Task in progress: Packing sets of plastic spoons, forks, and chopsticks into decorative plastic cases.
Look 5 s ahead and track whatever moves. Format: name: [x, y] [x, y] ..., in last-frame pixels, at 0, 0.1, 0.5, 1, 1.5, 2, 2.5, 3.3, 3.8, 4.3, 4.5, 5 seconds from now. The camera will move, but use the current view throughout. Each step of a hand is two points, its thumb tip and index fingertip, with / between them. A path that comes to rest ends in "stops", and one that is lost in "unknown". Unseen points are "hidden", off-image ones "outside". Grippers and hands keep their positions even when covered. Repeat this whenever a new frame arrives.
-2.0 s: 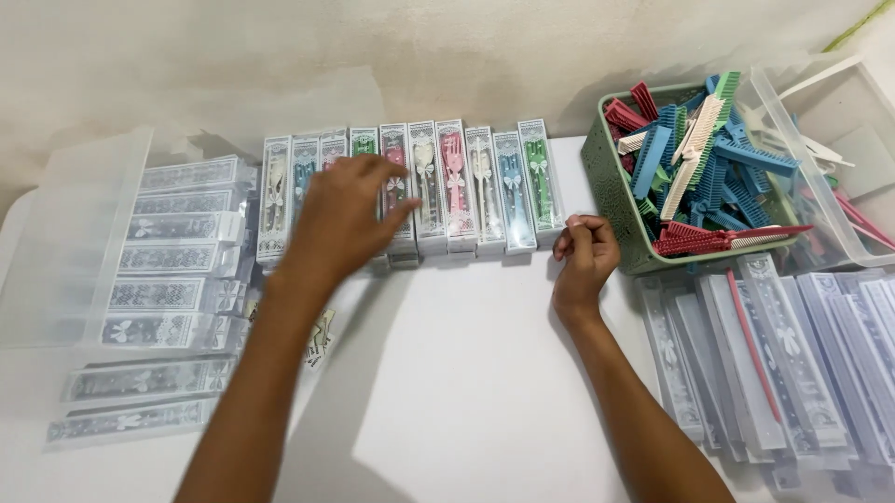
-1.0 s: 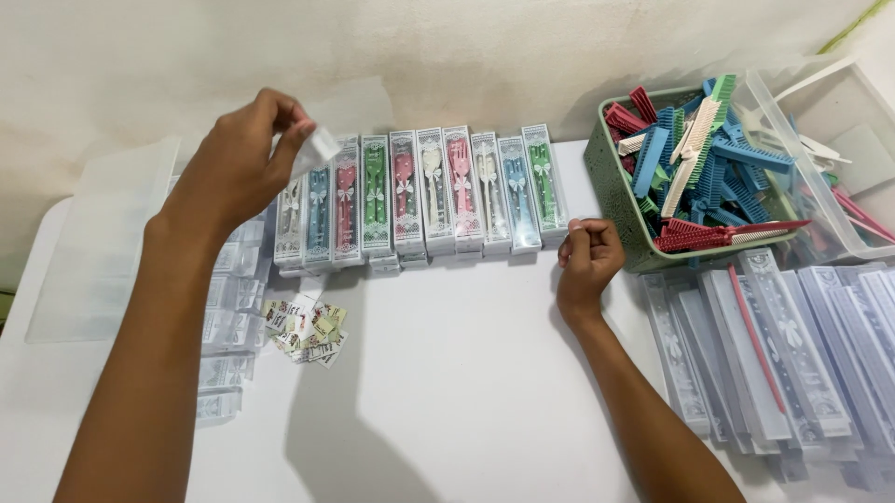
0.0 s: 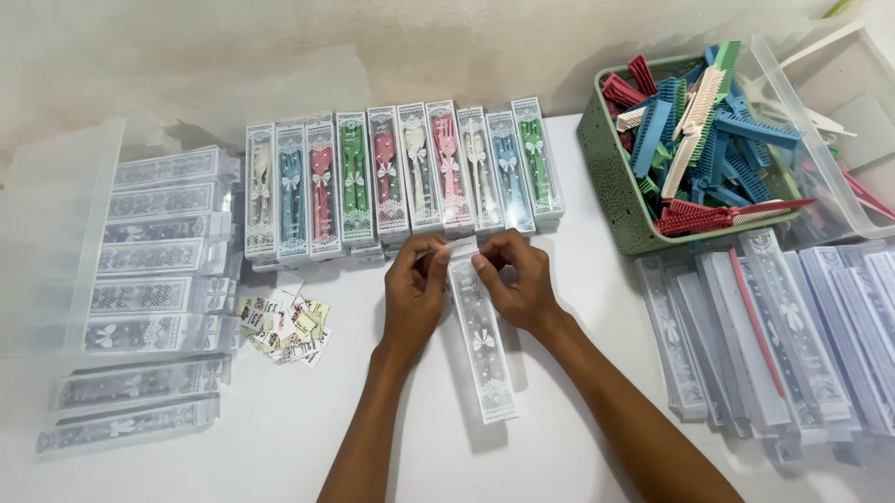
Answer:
clear decorative plastic case: [481, 333] [481, 332] [473, 329] [475, 337] [468, 339] [470, 331] [453, 341] [445, 342] [444, 353] [450, 361] [443, 359] [461, 356]
left hand: [447, 254]/[450, 252] [446, 255]/[449, 251] [438, 247]/[457, 246] [446, 251]/[458, 257] [449, 256]/[455, 256] [439, 256]/[458, 254] [438, 270]/[452, 242] [437, 267]/[458, 254] [438, 273]/[453, 264] [440, 281]/[460, 277] [444, 275]/[446, 273] [449, 260]/[451, 257]
right hand: [478, 258]/[484, 257] [474, 259]/[481, 249] [474, 267]/[469, 258] [468, 271]/[470, 271] [470, 265]/[477, 271] [470, 268]/[464, 268] [461, 285]/[463, 272] [456, 273]/[468, 262] [459, 271]/[465, 265] [459, 275]/[468, 272] [464, 273]/[470, 272] [476, 262]/[478, 262]

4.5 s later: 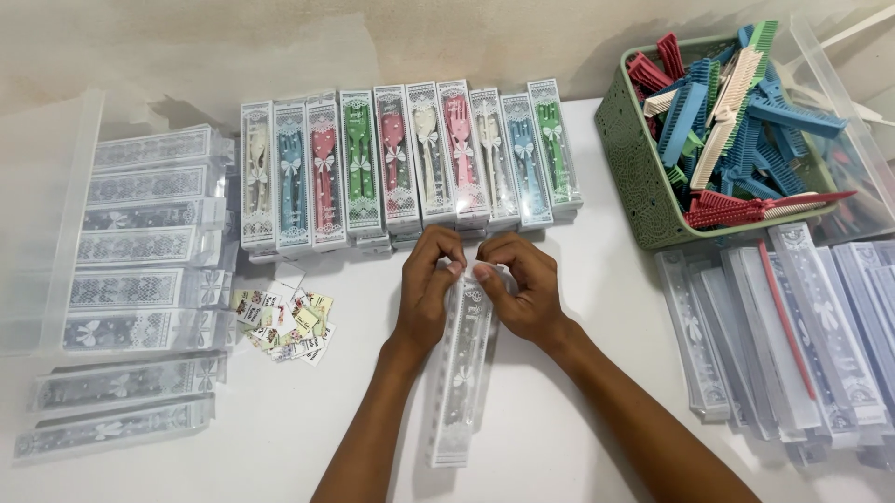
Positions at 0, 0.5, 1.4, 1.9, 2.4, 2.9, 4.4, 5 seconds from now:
clear decorative plastic case: [461, 366] [480, 362] [499, 349] [485, 343] [488, 350] [482, 353] stops
left hand: [457, 271]/[459, 269] [462, 255]/[464, 253] [487, 266]/[469, 261] [487, 248]/[490, 250] [489, 254]/[488, 263] stops
right hand: [479, 270]/[484, 268] [491, 258]/[492, 258] [486, 255]/[490, 254] [499, 241]/[500, 243] [878, 7]/outside [850, 124]/[878, 123] outside [888, 76]/outside

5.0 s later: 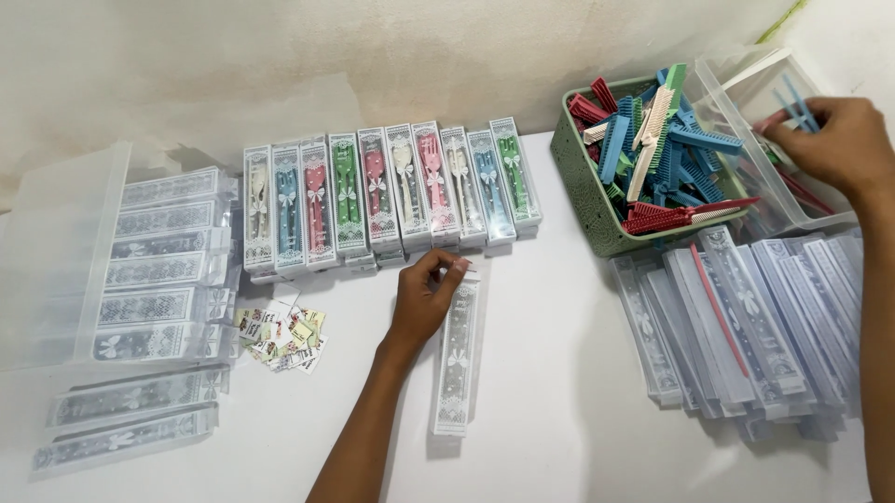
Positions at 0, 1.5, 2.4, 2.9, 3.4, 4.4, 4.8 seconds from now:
pair of blue chopsticks: [799, 109] [775, 139] [778, 133] [815, 94] [806, 98] [812, 101] [796, 117]
blue plastic spoon: hidden [783, 148] [783, 147] [796, 107] [792, 109] [799, 110] [784, 161]
right hand: [777, 109]/[793, 120] [759, 173]/[803, 170] [755, 165]/[796, 158] [791, 133]/[811, 129] [811, 145]/[844, 137] [810, 131]/[832, 130] [772, 188]/[794, 176]

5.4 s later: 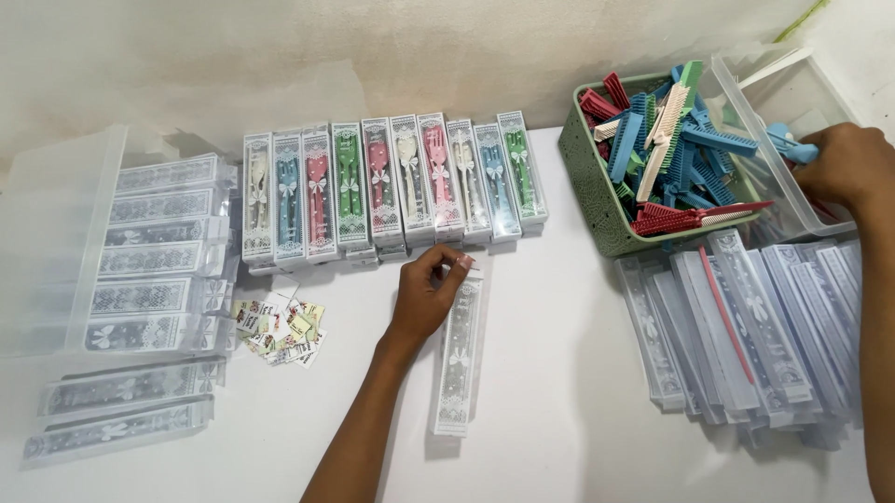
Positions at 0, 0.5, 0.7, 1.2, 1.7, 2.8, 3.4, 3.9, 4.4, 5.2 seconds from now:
clear decorative plastic case: [459, 351] [459, 351] [460, 352] [458, 349] [363, 362] [399, 354] [433, 348] [441, 343] [437, 346] [420, 334]
pair of blue chopsticks: [783, 137] [782, 131] [782, 129] outside [455, 256] [481, 238] [508, 192] [487, 205] [452, 229] [418, 345]
blue plastic spoon: [796, 151] [792, 158] [799, 142] outside [481, 261] [463, 305] stops
blue plastic fork: hidden hidden hidden [833, 54] [474, 308] [459, 353] stops
left hand: [469, 261]/[466, 270] [469, 261]/[468, 271] [468, 262]/[467, 271] [465, 259]/[465, 269] [370, 258]/[379, 270] [414, 256]/[418, 271] [442, 263]/[448, 272] [446, 261]/[442, 274] [437, 256]/[437, 269] [394, 246]/[396, 261]
right hand: [787, 184]/[801, 156] [773, 185]/[795, 165] [776, 169]/[805, 154] [870, 57]/[869, 67] [496, 278]/[499, 276] [495, 256]/[490, 257] [510, 185]/[516, 169] [484, 200]/[510, 160] [448, 246]/[453, 187] [467, 318]/[468, 305]

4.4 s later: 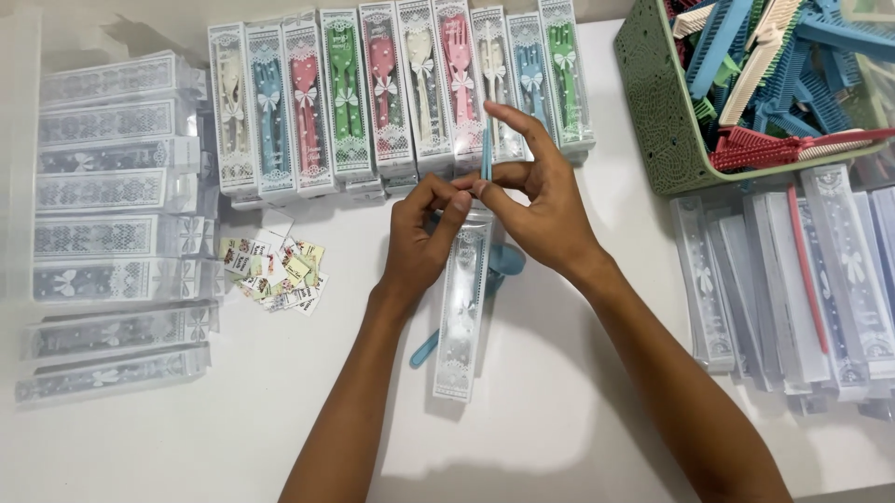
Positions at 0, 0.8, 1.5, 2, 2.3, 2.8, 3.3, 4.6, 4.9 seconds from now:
clear decorative plastic case: [463, 306] [443, 289] [436, 294] [437, 294] [439, 295] [442, 295] stops
pair of blue chopsticks: [485, 161] [440, 302] [432, 304] [433, 304] stops
blue plastic spoon: [503, 258] [503, 258] [479, 253] [479, 252] [479, 249] [481, 250] [483, 241] [527, 257] [522, 270]
blue plastic fork: [488, 288] [488, 288] [490, 262] [493, 255] [492, 252] [489, 248] [487, 241] [518, 248] [512, 267]
left hand: [465, 196]/[464, 211] [410, 181]/[413, 199] [403, 182]/[407, 200] [403, 182]/[405, 200] [408, 184]/[410, 201] [418, 185]/[419, 204] [420, 186]/[420, 205] [440, 187]/[436, 207] [441, 187]/[437, 210]
right hand: [480, 184]/[489, 102] [500, 274]/[502, 257] [521, 274]/[522, 265] [512, 263]/[533, 258] [505, 254]/[523, 247] [497, 256]/[524, 249] [504, 262]/[524, 257] [502, 208]/[504, 186] [478, 233]/[482, 214]

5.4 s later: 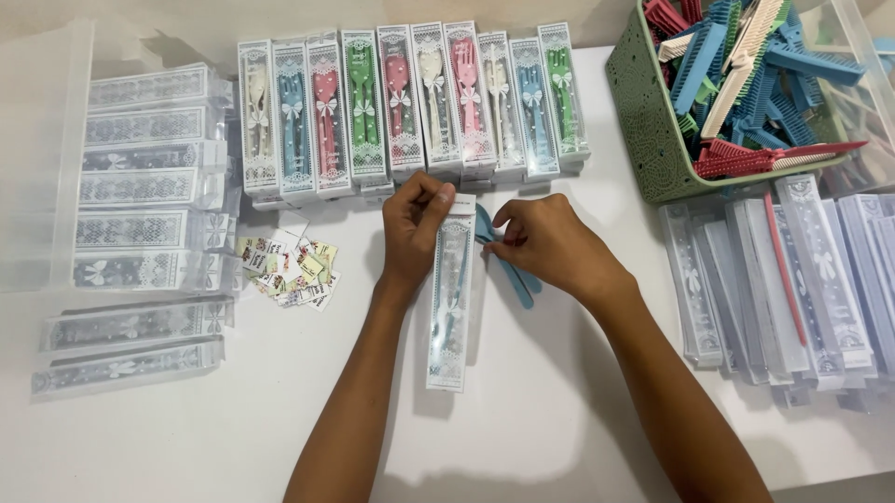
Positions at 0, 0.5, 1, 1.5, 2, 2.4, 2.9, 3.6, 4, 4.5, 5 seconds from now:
clear decorative plastic case: [450, 295] [450, 296] [451, 296] [450, 296] [456, 298] [461, 297] [467, 292] [467, 284] [474, 274] [476, 269] [478, 263]
blue plastic spoon: [517, 268] [504, 262] [501, 260] [509, 206] [522, 132] [508, 141] [470, 214] [465, 276] [473, 271] [475, 265] [477, 259]
blue plastic fork: [508, 265] [503, 261] [501, 260] [509, 209] [524, 133] [507, 141] [472, 211] [467, 274] [474, 270] [476, 263] [478, 258]
left hand: [449, 189]/[446, 209] [450, 188]/[447, 208] [449, 189]/[448, 208] [448, 189]/[451, 205] [454, 190]/[459, 207] [462, 191]/[466, 210] [461, 192]/[461, 206] [447, 183]/[450, 198] [446, 180]/[447, 195] [443, 196]/[452, 174] [455, 188]/[458, 188]
right hand: [489, 247]/[502, 229] [489, 259]/[502, 245] [484, 229]/[497, 214] [502, 176]/[512, 171] [543, 103]/[560, 109] [513, 125]/[534, 84] [487, 150]/[468, 152] [489, 168]/[483, 169] [462, 217]/[470, 187] [469, 206]/[468, 192] [478, 201]/[488, 178]

